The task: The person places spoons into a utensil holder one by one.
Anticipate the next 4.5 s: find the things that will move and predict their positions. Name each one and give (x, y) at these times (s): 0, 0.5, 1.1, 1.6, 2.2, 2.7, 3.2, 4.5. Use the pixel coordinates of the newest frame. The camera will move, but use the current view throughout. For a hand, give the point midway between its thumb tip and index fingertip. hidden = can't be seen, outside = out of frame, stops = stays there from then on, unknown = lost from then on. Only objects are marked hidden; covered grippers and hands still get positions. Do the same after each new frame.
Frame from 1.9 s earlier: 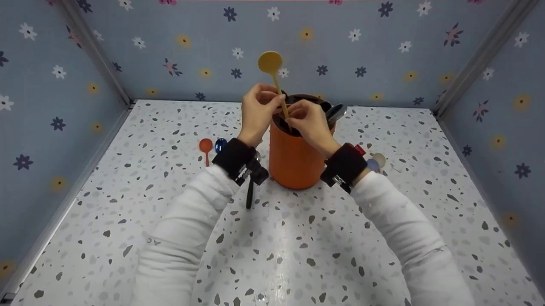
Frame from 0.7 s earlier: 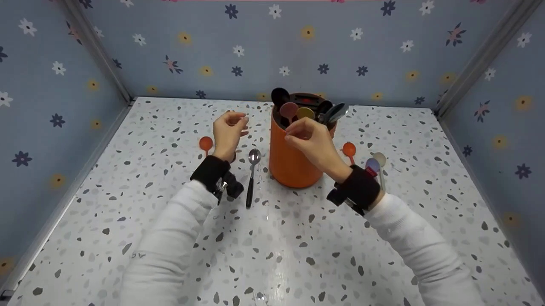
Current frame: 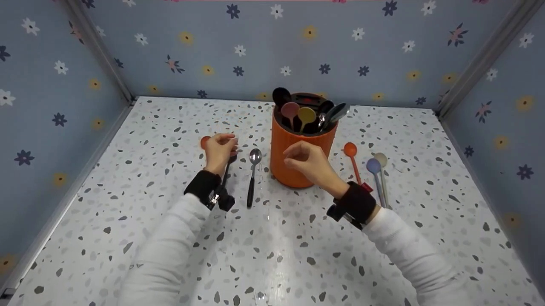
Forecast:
black plastic spoon: (227, 173) (227, 173) (227, 173) (230, 175) (235, 175) (242, 169) (261, 167) (276, 152)
left hand: (230, 135) (226, 149) (223, 162) (221, 170) (229, 176) (239, 167) (255, 166) (273, 150)
right hand: (279, 155) (280, 169) (283, 182) (283, 184) (284, 187) (284, 188) (279, 191) (277, 173)

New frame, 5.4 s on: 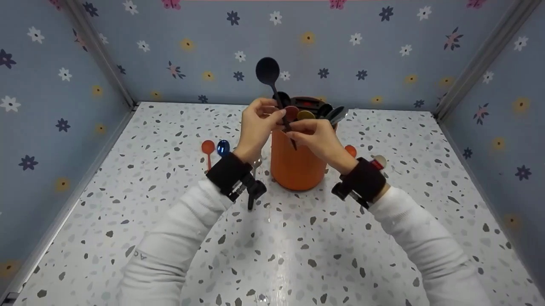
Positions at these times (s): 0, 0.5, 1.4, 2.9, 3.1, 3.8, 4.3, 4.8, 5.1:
black plastic spoon: (278, 100) (283, 89) (293, 117) stops
steel spoon with dark handle: (252, 191) (252, 191) (252, 191) (252, 191) (255, 177) (253, 178) (253, 180) (260, 179) (265, 180)
left hand: (276, 104) (280, 93) (263, 106) (245, 180) (246, 181) (249, 181) (252, 186) (260, 180) (265, 183)
right hand: (281, 127) (286, 110) (281, 121) (286, 183) (288, 186) (289, 196) (288, 200) (284, 199) (283, 198)

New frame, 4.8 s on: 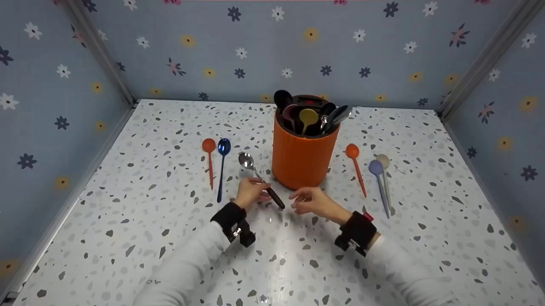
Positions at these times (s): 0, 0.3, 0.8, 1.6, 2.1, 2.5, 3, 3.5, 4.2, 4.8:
steel spoon with dark handle: (261, 180) (268, 182) (274, 181) (276, 175) (277, 149) (279, 124) (283, 96) (283, 92) (292, 113) hidden
left hand: (261, 179) (267, 182) (273, 183) (270, 169) (271, 143) (273, 118) (276, 91) (275, 83) (269, 96) (238, 124)
right hand: (286, 199) (284, 197) (281, 199) (283, 193) (284, 173) (286, 150) (288, 124) (286, 114) (284, 120) (283, 142)

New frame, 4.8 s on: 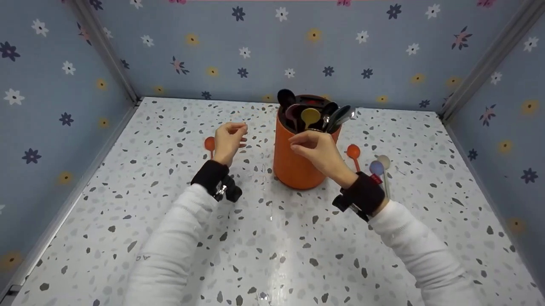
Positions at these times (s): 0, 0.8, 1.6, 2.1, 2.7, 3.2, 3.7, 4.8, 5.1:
orange plastic spoon: (211, 151) (211, 151) (211, 151) (215, 159) (216, 154) (225, 145) (243, 145) (271, 158) (272, 157)
left hand: (241, 123) (217, 151) (209, 163) (209, 166) (213, 164) (224, 157) (242, 158) (270, 168) (270, 165)
right hand: (285, 141) (289, 166) (292, 177) (293, 182) (291, 188) (289, 193) (280, 194) (275, 186) (277, 185)

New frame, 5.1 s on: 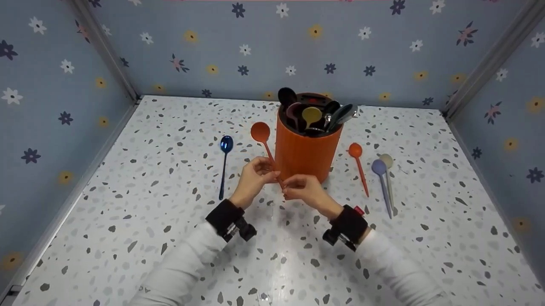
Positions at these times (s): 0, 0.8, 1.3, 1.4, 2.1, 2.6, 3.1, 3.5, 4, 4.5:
orange plastic spoon: (272, 159) (275, 134) (276, 111) (276, 107) (276, 86) (281, 98) (299, 125) stops
left hand: (271, 164) (273, 133) (274, 109) (274, 105) (274, 84) (277, 96) (270, 107) (253, 124) (235, 133) (227, 142)
right hand: (277, 185) (286, 161) (289, 139) (289, 136) (291, 115) (292, 112) (291, 129) (291, 143) (288, 163) (288, 179)

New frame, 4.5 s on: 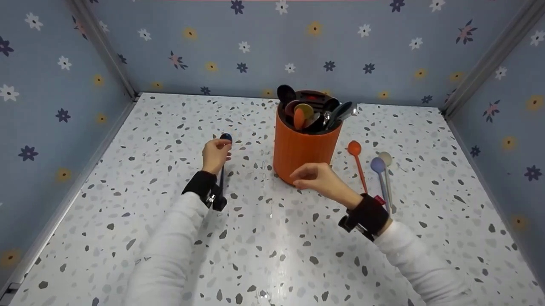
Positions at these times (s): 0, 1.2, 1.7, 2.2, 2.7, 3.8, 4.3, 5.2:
shiny blue metal spoon: (223, 167) (224, 160) (230, 173) (236, 176) (250, 176) (271, 174) (278, 173) (289, 151)
left hand: (226, 140) (217, 159) (222, 169) (232, 175) (246, 174) (267, 172) (274, 171) (285, 150)
right hand: (287, 177) (289, 189) (289, 191) (293, 195) (293, 196) (282, 200) (281, 200) (289, 183)

